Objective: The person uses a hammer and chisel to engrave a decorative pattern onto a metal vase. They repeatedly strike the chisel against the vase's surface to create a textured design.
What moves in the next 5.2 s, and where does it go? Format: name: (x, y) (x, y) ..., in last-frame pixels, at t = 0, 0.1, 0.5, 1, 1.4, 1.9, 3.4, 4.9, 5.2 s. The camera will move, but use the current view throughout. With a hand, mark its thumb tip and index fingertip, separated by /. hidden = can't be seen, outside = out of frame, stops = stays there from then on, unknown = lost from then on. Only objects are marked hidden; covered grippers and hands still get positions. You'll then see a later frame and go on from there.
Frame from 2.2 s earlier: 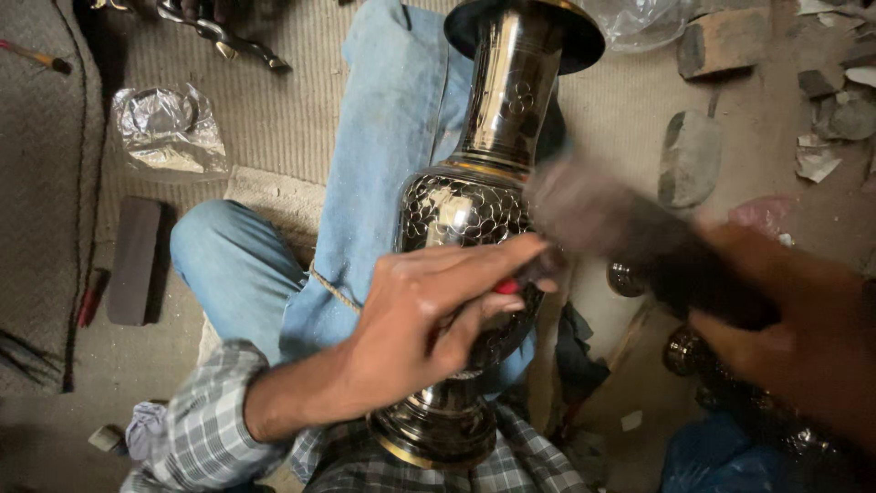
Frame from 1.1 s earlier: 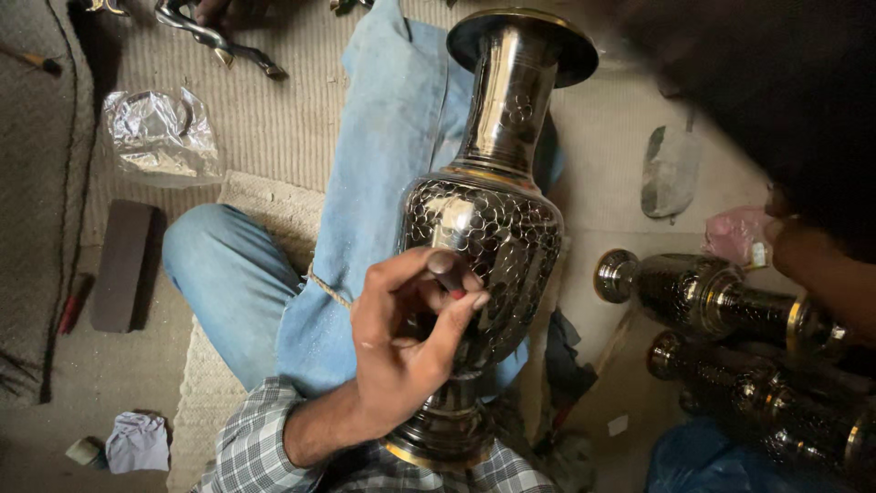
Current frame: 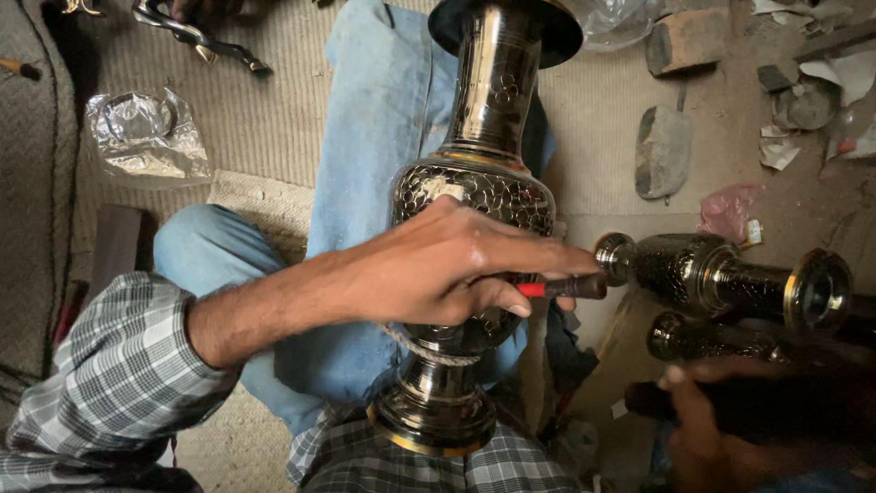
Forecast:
metal chisel with red band: (558, 288) (558, 290) (559, 337) (572, 326) (562, 353) (562, 325) (518, 254) (548, 349) (557, 333)
dark wooden mallet stick: (760, 408) (760, 415) (671, 376) (701, 388) (708, 411) (681, 350) (679, 222) (652, 404) (708, 394)
left hand: (531, 317)/(593, 266) (533, 318)/(597, 269) (517, 337)/(608, 337) (526, 329)/(613, 332) (512, 339)/(610, 361) (498, 297)/(596, 305) (506, 279)/(534, 225) (502, 346)/(597, 369) (516, 326)/(600, 332)
right hand: (660, 382)/(702, 366) (678, 383)/(724, 373) (627, 389)/(648, 379) (613, 378)/(674, 370) (652, 385)/(676, 375) (662, 373)/(685, 350) (680, 290)/(720, 192) (671, 372)/(679, 362) (682, 373)/(698, 357)

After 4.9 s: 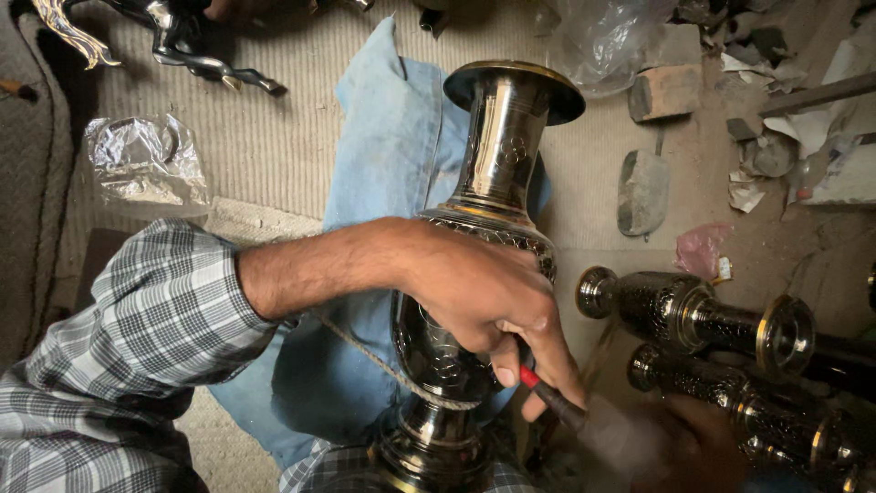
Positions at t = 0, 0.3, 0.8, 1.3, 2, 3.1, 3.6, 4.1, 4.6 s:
metal chisel with red band: (547, 392) (555, 375) (540, 322) (470, 293) (444, 276) (442, 283) (432, 285) (494, 276) (551, 305)
dark wooden mallet stick: (637, 438) (689, 429) (768, 290) (564, 244) (542, 198) (527, 205) (675, 66) (593, 235) (683, 267)
left hand: (503, 387)/(594, 413) (515, 367)/(596, 377) (482, 328)/(549, 293) (474, 312)/(470, 254) (470, 296)/(434, 245) (471, 304)/(435, 267) (465, 299)/(414, 258) (504, 299)/(497, 232) (529, 320)/(576, 285)
right hand: (655, 407)/(662, 397) (664, 408)/(679, 392) (668, 342)/(678, 324) (664, 283)/(619, 202) (648, 257)/(563, 152) (633, 255)/(540, 163) (650, 215)/(555, 143) (666, 287)/(614, 185) (688, 323)/(735, 248)

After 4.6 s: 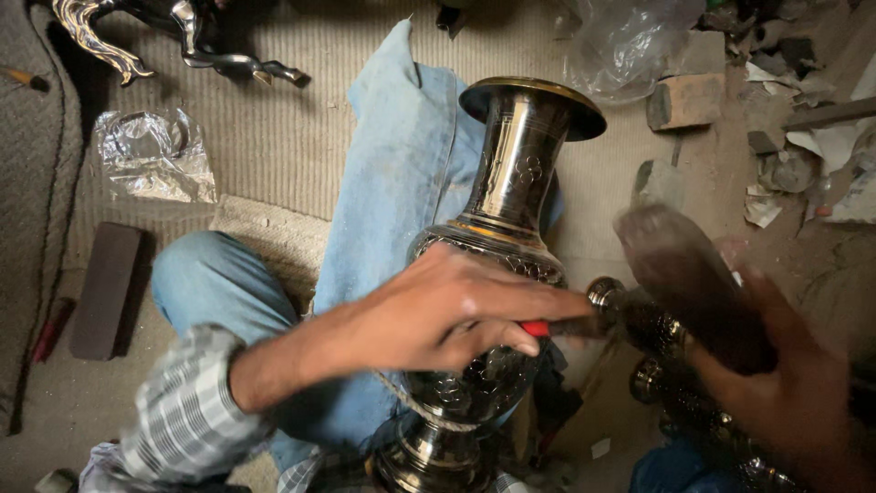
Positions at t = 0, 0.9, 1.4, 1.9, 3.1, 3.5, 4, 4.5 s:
metal chisel with red band: (558, 327) (535, 261) (578, 347) (565, 319) (448, 281) (461, 290) (524, 278) (552, 275)
dark wooden mallet stick: (695, 288) (704, 288) (793, 410) (704, 322) (577, 190) (573, 233) (685, 207) (665, 295)
left hand: (535, 341)/(586, 309) (534, 304)/(557, 251) (546, 364)/(627, 337) (516, 320)/(592, 298) (483, 300)/(437, 252) (487, 298)/(453, 261) (517, 312)/(528, 250) (534, 307)/(568, 250)
right hand: (697, 344)/(751, 272) (684, 351)/(724, 281) (690, 385)/(717, 387) (685, 371)/(716, 318) (679, 243)/(626, 144) (674, 266)/(600, 177) (703, 292)/(718, 168) (659, 349)/(705, 273)

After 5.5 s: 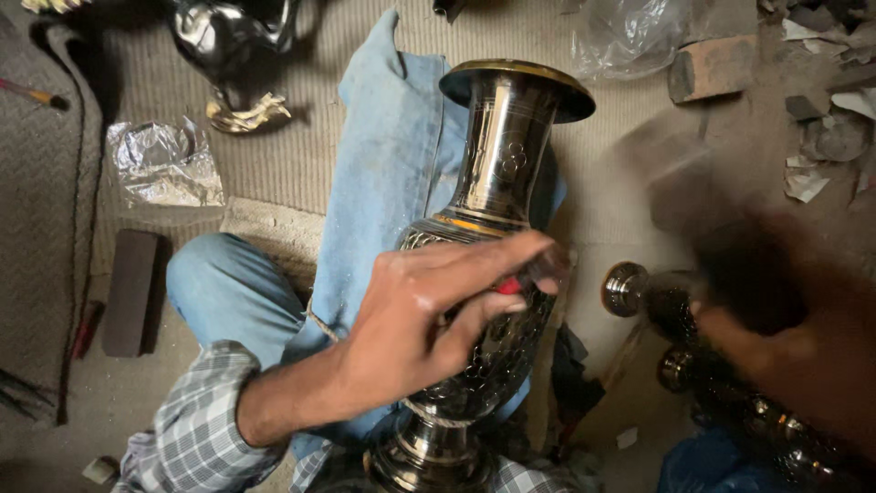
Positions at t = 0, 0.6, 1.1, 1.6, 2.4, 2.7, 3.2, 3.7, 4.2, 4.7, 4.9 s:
metal chisel with red band: (527, 275) (426, 273) (468, 280) (503, 269) (575, 305) (555, 296) (574, 301) (570, 306) (334, 265) (419, 253) (445, 254)
dark wooden mallet stick: (719, 233) (773, 111) (564, 225) (645, 216) (777, 352) (653, 305) (716, 317) (723, 322) (702, 408) (642, 290) (688, 262)
left hand: (502, 301)/(541, 239) (472, 292)/(413, 254) (482, 289)/(459, 266) (507, 293)/(518, 233) (521, 308)/(607, 280) (517, 300)/(584, 271) (511, 307)/(590, 281) (506, 309)/(597, 286) (365, 277)/(352, 252) (449, 278)/(410, 231) (479, 270)/(433, 231)
right hand: (706, 317)/(719, 252) (673, 251)/(603, 159) (656, 247)/(593, 162) (710, 299)/(691, 184) (675, 353)/(712, 348) (675, 353)/(707, 284) (675, 355)/(688, 297) (671, 358)/(686, 333) (572, 379)/(699, 354) (544, 358)/(584, 311) (596, 335)/(624, 312)

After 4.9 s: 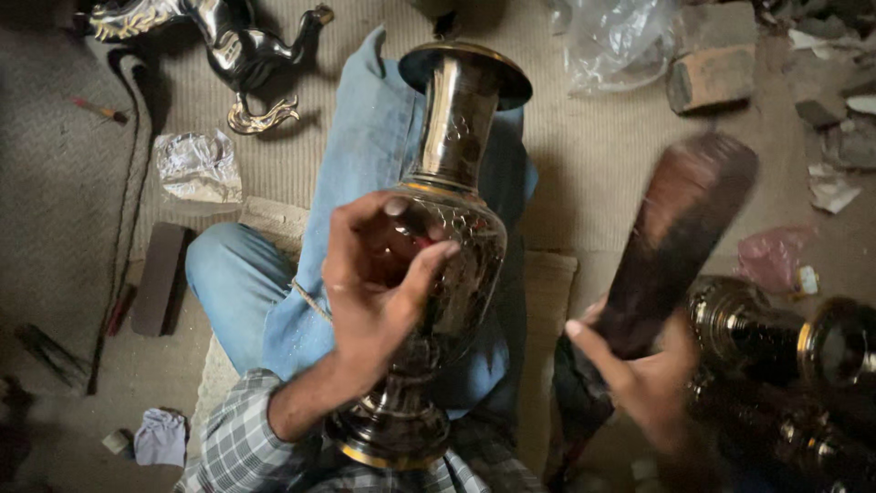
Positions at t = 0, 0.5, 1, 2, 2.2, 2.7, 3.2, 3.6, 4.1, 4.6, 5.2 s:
metal chisel with red band: (411, 226) (418, 240) (439, 247) (433, 234) (441, 241) (431, 261) (433, 255) (463, 253) (404, 241) (457, 238) (494, 252)
dark wooden mallet stick: (671, 253) (568, 166) (576, 204) (583, 207) (589, 188) (545, 227) (559, 223) (698, 222) (677, 292) (597, 285) (719, 334)
left hand: (444, 243)/(398, 203) (447, 259)/(403, 224) (453, 259)/(428, 215) (451, 261)/(437, 202) (447, 268)/(435, 209) (440, 270)/(422, 236) (448, 271)/(419, 234) (461, 274)/(454, 234) (422, 263)/(413, 236) (463, 271)/(468, 202) (472, 278)/(505, 212)
right hand: (581, 329)/(610, 306) (645, 261)/(656, 133) (666, 258)/(600, 152) (659, 287)/(630, 183) (664, 268)/(665, 152) (656, 284)/(600, 199) (662, 301)/(617, 195) (670, 304)/(674, 216) (555, 334)/(580, 309) (508, 363)/(541, 327) (650, 345)/(674, 328)

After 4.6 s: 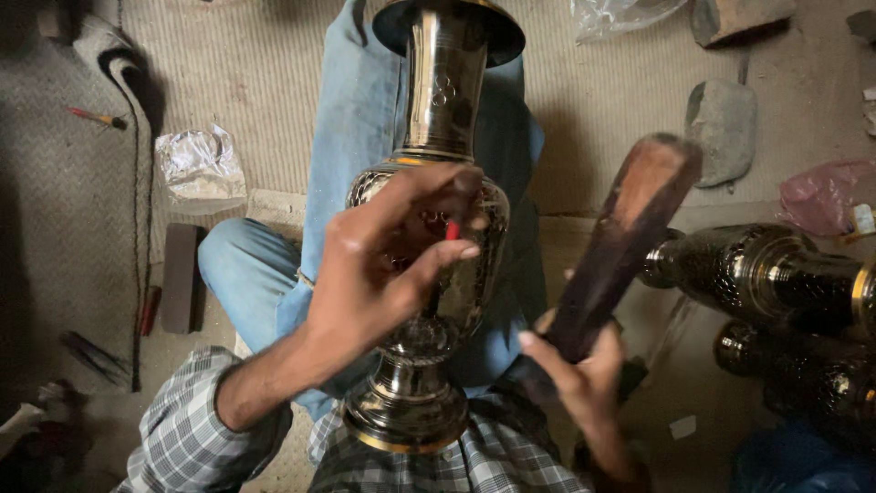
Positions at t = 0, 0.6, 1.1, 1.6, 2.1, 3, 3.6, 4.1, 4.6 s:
metal chisel with red band: (457, 212) (497, 223) (508, 227) (494, 232) (438, 238) (505, 250) (535, 280) (540, 319) (520, 242)
dark wooden mallet stick: (619, 246) (756, 289) (696, 164) (604, 205) (591, 150) (642, 236) (629, 299) (656, 349) (662, 332)
left hand: (467, 246)/(464, 172) (478, 253)/(505, 179) (456, 252)/(513, 190) (472, 252)/(501, 190) (439, 265)/(425, 205) (480, 273)/(522, 217) (485, 288)/(562, 259) (476, 312)/(573, 310) (480, 276)/(544, 248)
right hand: (529, 335)/(561, 295) (678, 307)/(704, 287) (633, 285)/(656, 217) (650, 290)/(669, 193) (674, 252)/(650, 136) (681, 322)/(689, 238) (618, 353)/(668, 305) (584, 372)/(622, 353) (589, 362)/(645, 335)

